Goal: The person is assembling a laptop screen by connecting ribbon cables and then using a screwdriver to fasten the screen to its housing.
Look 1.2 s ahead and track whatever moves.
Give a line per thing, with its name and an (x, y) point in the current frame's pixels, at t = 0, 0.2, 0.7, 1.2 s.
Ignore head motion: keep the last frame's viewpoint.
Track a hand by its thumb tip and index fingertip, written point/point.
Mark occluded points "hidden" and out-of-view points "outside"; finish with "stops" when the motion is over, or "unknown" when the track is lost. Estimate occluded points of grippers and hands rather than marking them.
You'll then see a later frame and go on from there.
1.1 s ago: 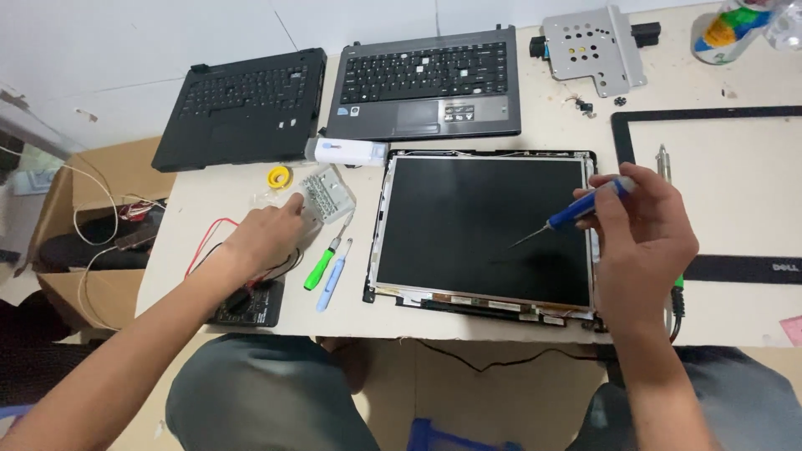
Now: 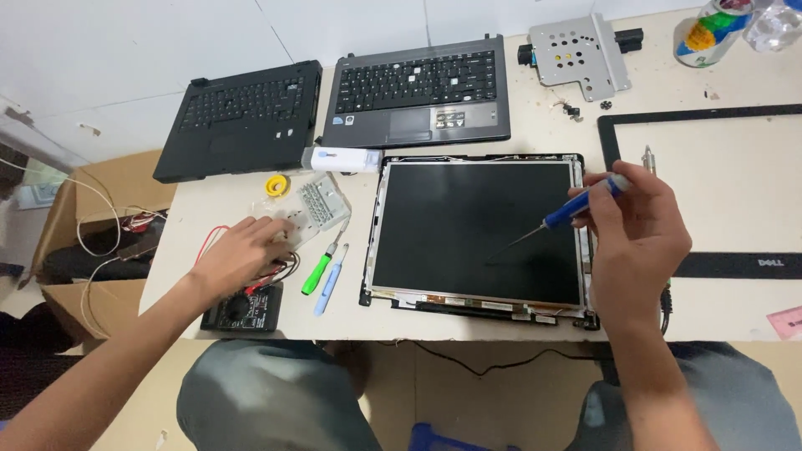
blue-handled screwdriver: (569, 209) (570, 210) (524, 218) (492, 225)
left hand: (275, 266)/(291, 248) (272, 252)/(300, 235) (290, 252)/(288, 246) (288, 230)/(288, 220)
right hand: (599, 187)/(612, 165) (596, 191)/(608, 169) (573, 197)/(582, 183) (540, 206)/(548, 185)

